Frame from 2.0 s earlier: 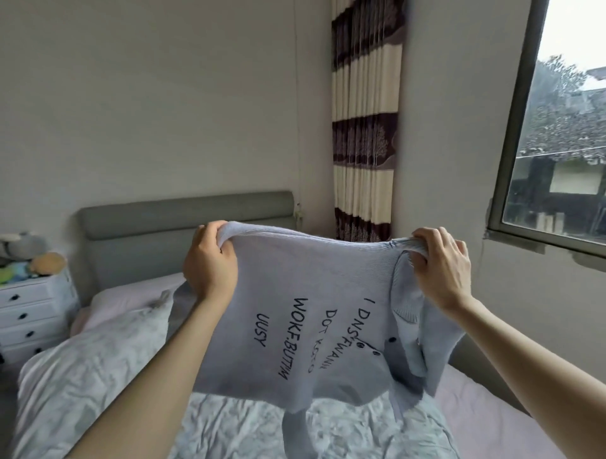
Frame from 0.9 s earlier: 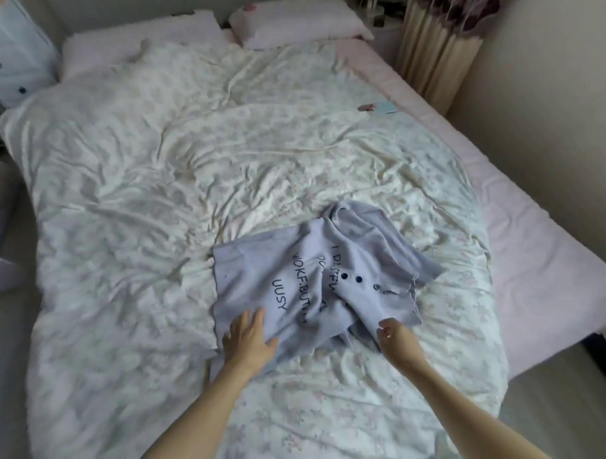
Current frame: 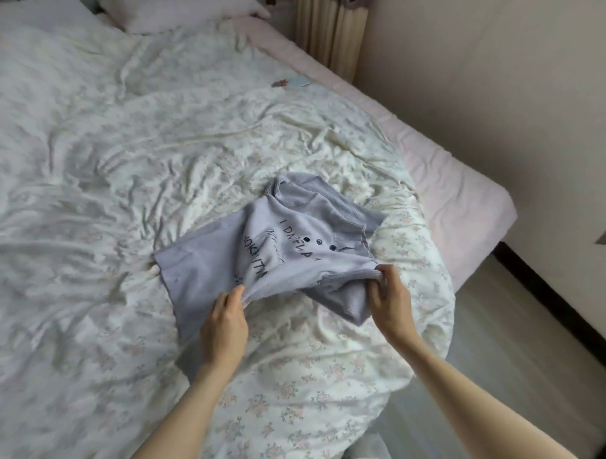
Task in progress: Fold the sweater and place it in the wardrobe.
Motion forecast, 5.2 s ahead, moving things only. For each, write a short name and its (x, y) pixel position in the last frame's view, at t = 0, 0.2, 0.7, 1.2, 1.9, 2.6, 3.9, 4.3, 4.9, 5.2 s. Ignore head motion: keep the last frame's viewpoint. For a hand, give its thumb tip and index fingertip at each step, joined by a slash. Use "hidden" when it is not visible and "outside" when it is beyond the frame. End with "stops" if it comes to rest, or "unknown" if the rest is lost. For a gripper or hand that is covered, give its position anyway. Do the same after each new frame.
lavender sweater with black lettering: (275, 256) (279, 263) (295, 287) (287, 289) (271, 280) (276, 285) (297, 254) (304, 203) (284, 237) (285, 231)
left hand: (237, 307)/(240, 293) (238, 320)/(244, 308) (268, 417)/(257, 392) (231, 414)/(232, 411) (167, 373)/(167, 389) (309, 320)/(296, 295) (302, 208)/(271, 189) (295, 164)/(296, 178) (269, 173)/(261, 176) (276, 149)/(284, 151)
right hand: (371, 280)/(371, 273) (404, 295)/(398, 284) outside/(407, 448) (377, 382)/(369, 364) (368, 325)/(371, 326) (364, 262)/(367, 268) (358, 181)/(354, 184) (341, 96)/(336, 99) (289, 172)/(289, 173) (297, 191)/(301, 191)

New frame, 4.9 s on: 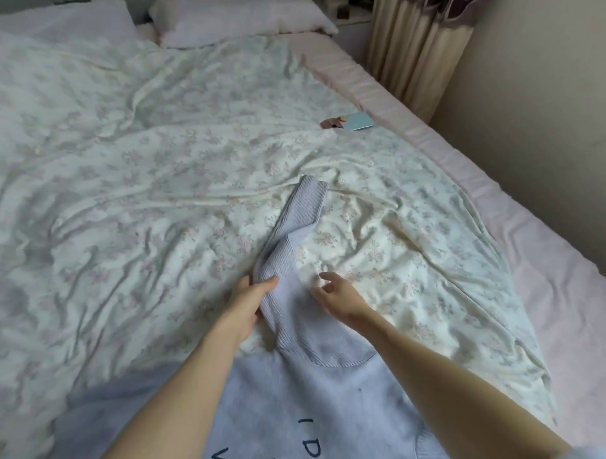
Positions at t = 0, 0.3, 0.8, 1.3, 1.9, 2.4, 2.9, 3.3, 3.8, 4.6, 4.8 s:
lavender sweater with black lettering: (279, 407) (275, 425) (288, 400) outside outside outside outside outside outside hidden hidden
left hand: (280, 281)/(270, 274) (292, 256)/(304, 262) (270, 168)/(270, 164) (254, 220)/(250, 246) outside outside outside outside outside unknown
right hand: (311, 287)/(313, 281) (319, 321)/(324, 325) (331, 194)/(301, 221) (306, 147)/(291, 177) outside outside outside outside outside unknown

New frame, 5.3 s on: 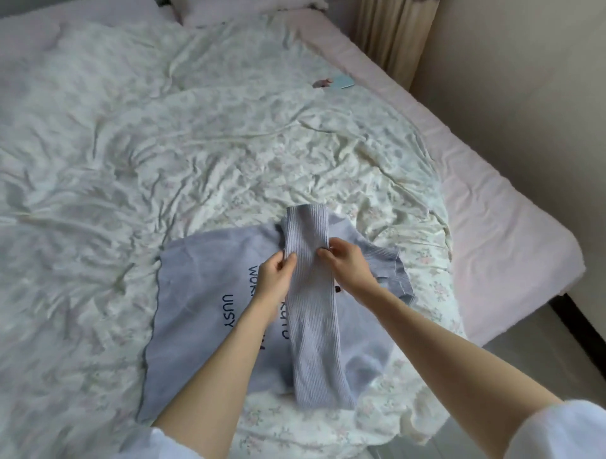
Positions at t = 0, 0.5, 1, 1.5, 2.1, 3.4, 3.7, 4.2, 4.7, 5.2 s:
lavender sweater with black lettering: (275, 312) (274, 302) (273, 303) (271, 303) (264, 289) (271, 254) (274, 260) (268, 259) (272, 252) (248, 238)
left hand: (295, 252)/(292, 269) (291, 248)/(274, 239) (292, 358)/(290, 330) (202, 397)/(210, 379) (182, 331)/(190, 319) (252, 259)/(245, 239) (216, 273)/(198, 260) (328, 317)/(327, 277) (358, 292)/(334, 254) (245, 232)/(254, 239)
right hand: (320, 251)/(326, 263) (327, 239)/(332, 224) (354, 378)/(335, 349) (364, 367)/(390, 346) (377, 331)/(371, 319) (287, 254)/(281, 239) (319, 247)/(321, 229) (377, 283)/(393, 258) (360, 237)/(361, 243) (304, 231)/(302, 221)

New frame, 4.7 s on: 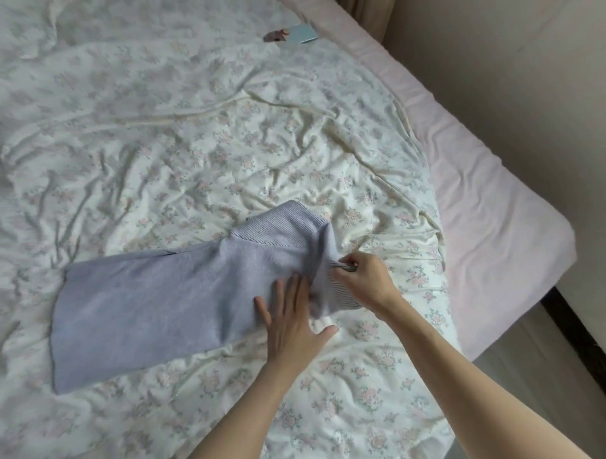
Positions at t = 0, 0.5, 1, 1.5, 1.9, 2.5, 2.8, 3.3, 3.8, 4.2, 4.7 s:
lavender sweater with black lettering: (218, 293) (179, 282) (118, 307) (119, 306) (115, 307) (118, 305) (119, 307) (136, 302) (138, 301) (118, 306) outside
left hand: (338, 331)/(304, 280) (169, 280)/(191, 277) (52, 355)/(77, 331) (38, 374)/(25, 378) (65, 348)/outside (61, 342)/(75, 329) (55, 359)/(27, 348) (113, 305)/(74, 285) (122, 307)/(66, 308) (91, 310)/(67, 319) outside
right hand: (337, 266)/(338, 271) (258, 266)/(256, 247) (140, 337)/(146, 302) (139, 341)/(146, 304) (154, 334)/(151, 304) (160, 330)/(157, 305) (152, 320)/(150, 290) (142, 293)/(149, 260) (157, 298)/(198, 259) (153, 297)/(154, 270) outside

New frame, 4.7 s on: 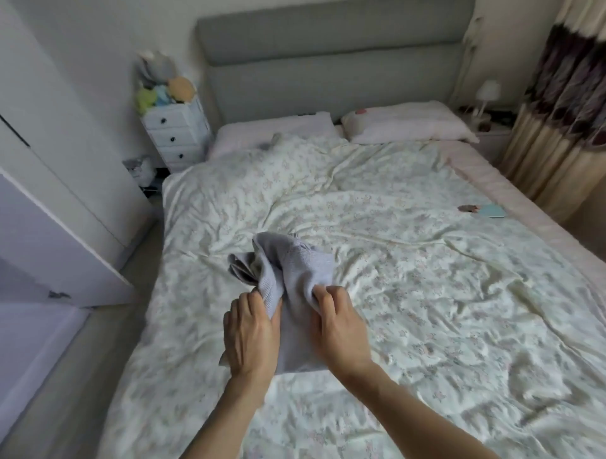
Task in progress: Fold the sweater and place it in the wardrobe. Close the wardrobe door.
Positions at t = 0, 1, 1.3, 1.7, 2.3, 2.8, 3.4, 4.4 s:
lavender sweater with black lettering: (292, 301) outside outside outside outside outside outside outside

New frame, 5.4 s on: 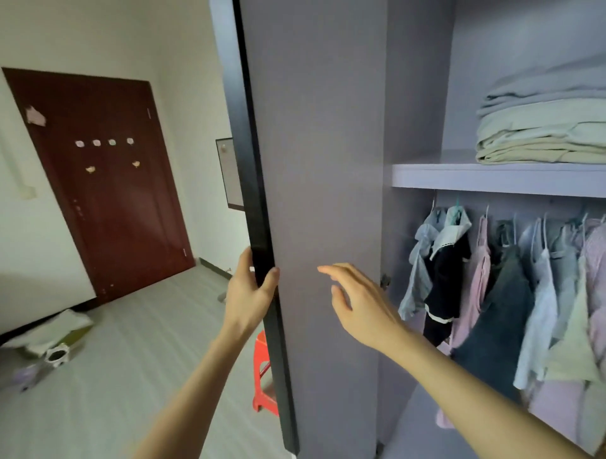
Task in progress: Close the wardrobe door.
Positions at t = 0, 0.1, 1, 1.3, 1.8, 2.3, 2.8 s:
wardrobe door with long black handle: (312, 227) (318, 225) (466, 160) (473, 146) outside stops
left hand: (276, 268)/(273, 251) (293, 278)/(297, 254) (558, 265)/(573, 219) (597, 243)/(591, 234) unknown
right hand: (333, 283)/(318, 266) (349, 280)/(334, 261) outside outside unknown

